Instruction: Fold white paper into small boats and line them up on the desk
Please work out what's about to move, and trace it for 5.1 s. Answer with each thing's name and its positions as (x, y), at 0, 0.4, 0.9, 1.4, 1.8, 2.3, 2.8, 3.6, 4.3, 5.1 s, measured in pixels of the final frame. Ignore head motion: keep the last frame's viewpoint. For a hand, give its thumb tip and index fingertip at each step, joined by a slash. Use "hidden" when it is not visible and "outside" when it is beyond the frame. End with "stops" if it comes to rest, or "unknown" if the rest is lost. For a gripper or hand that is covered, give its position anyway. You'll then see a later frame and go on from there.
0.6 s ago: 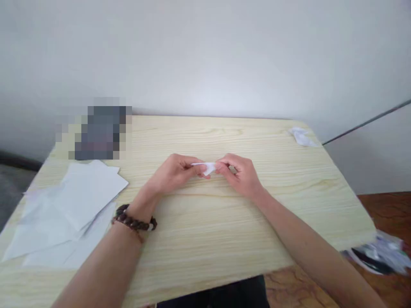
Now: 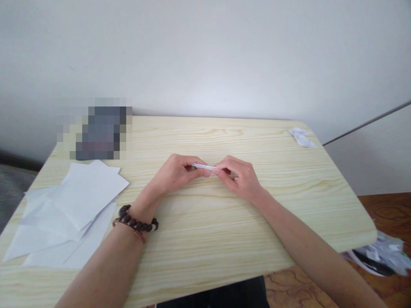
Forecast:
folded white paper boat: (206, 168) (207, 171) (208, 166) (208, 159) (208, 163) (210, 161) stops
left hand: (211, 173)/(208, 174) (208, 165)/(208, 169) (214, 170)/(212, 168) (213, 158)/(212, 158) (212, 162)/(215, 149) (214, 163)/(214, 151) (209, 162)/(215, 151) (207, 166)/(205, 169) (208, 162)/(214, 157) (218, 162)/(216, 160)
right hand: (216, 172)/(214, 175) (216, 171)/(215, 174) (218, 170)/(218, 172) (220, 167)/(214, 167) (214, 169)/(213, 167) (219, 165)/(214, 162) (216, 164)/(215, 167) (218, 167)/(213, 161) (221, 164)/(213, 159) (220, 163)/(213, 155)

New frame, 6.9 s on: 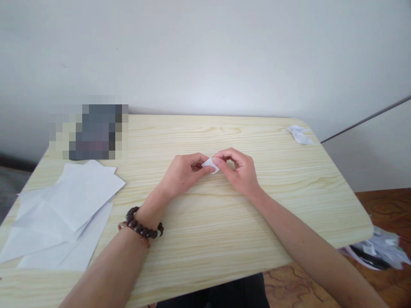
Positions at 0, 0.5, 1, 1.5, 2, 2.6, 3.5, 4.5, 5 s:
folded white paper boat: (211, 165) (210, 163) (211, 162) (210, 165) (207, 170) (210, 150) (207, 159) (208, 162) (208, 165)
left hand: (215, 169)/(213, 169) (218, 169)/(214, 169) (219, 166)/(216, 167) (212, 158)/(209, 162) (210, 168)/(206, 169) (198, 147)/(194, 151) (205, 166)/(203, 163) (207, 166)/(207, 167) (205, 167)/(204, 167)
right hand: (215, 161)/(214, 161) (214, 160)/(216, 158) (216, 159)/(216, 159) (213, 162)/(214, 162) (208, 170)/(210, 171) (227, 151)/(225, 153) (217, 166)/(212, 163) (213, 166)/(209, 163) (213, 168)/(207, 168)

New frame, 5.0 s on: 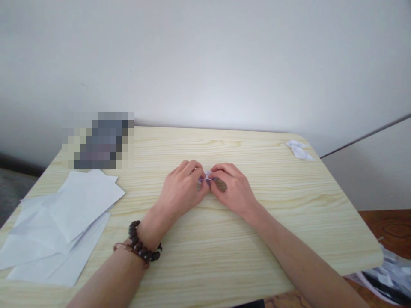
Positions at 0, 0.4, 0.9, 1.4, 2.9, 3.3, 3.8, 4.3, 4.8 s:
right hand: (213, 181)/(207, 180) (211, 181)/(209, 180) (211, 183)/(210, 183) (212, 180)/(210, 180) (217, 180)/(217, 177) (214, 183)/(213, 176) (216, 182)/(219, 184) (216, 179)/(223, 178) (212, 181)/(214, 179)

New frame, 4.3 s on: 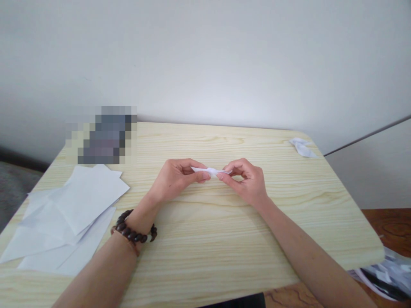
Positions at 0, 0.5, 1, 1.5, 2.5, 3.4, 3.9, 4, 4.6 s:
left hand: (210, 175)/(208, 171) (210, 175)/(204, 172) (211, 176)/(208, 168) (217, 178)/(211, 178) (211, 178)/(199, 193) (207, 178)/(204, 189) (206, 175)/(201, 175) (205, 173)/(206, 171) (205, 177)/(206, 175)
right hand: (219, 175)/(226, 174) (215, 178)/(216, 176) (215, 175)/(219, 175) (214, 176)/(212, 178) (219, 179)/(218, 177) (217, 177)/(212, 174) (219, 174)/(216, 174) (219, 175)/(215, 176) (218, 178)/(214, 179)

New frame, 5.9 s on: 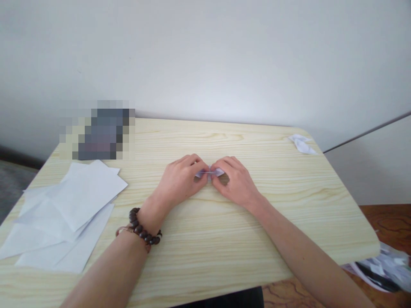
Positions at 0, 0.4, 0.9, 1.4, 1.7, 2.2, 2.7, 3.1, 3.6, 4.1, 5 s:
folded white paper boat: (209, 173) (206, 171) (207, 172) (205, 172) (208, 174) (209, 174) (207, 171) (206, 172) (209, 169) (205, 171) (207, 162)
left hand: (205, 174)/(207, 173) (202, 169)/(204, 169) (203, 169)/(204, 170) (204, 170)/(205, 171) (208, 176)/(208, 175) (207, 175)/(207, 173) (204, 171)/(205, 170) (206, 171)/(206, 171) (201, 170)/(200, 169) (198, 166)/(199, 170) (196, 160)/(198, 159)
right hand: (214, 175)/(211, 173) (219, 172)/(217, 171) (217, 173)/(214, 174) (215, 174)/(213, 173) (215, 175)/(211, 175) (214, 175)/(212, 177) (221, 172)/(221, 168) (222, 171)/(218, 173) (225, 168)/(221, 169) (220, 170)/(216, 169) (225, 160)/(222, 161)

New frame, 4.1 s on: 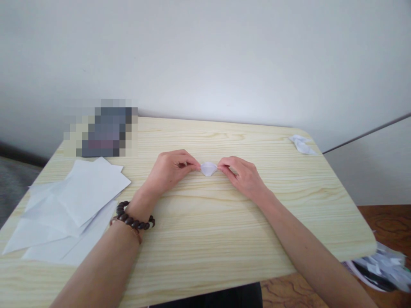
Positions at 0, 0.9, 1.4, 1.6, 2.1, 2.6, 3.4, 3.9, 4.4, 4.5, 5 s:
folded white paper boat: (209, 169) (210, 160) (211, 159) (212, 160) (268, 154) (307, 160) (310, 162) stops
white paper sheet: (92, 189) (92, 189) (92, 189) (92, 189) (92, 189) (92, 189) (92, 189) (113, 181) (149, 168) (173, 161) (191, 155)
left hand: (200, 165)/(201, 169) (198, 159)/(199, 157) (198, 164)/(201, 161) (198, 163)/(198, 164) (204, 170)/(205, 156) (204, 170)/(206, 154) (135, 187)/(125, 164) unknown
right hand: (221, 169)/(217, 167) (226, 159)/(223, 160) (226, 157)/(223, 157) (226, 158)/(222, 158) (280, 155)/(277, 155) (320, 161)/(321, 161) (206, 164)/(200, 157) (206, 165)/(201, 158) (209, 159)/(205, 152) (214, 155)/(209, 147) (218, 151)/(210, 140)

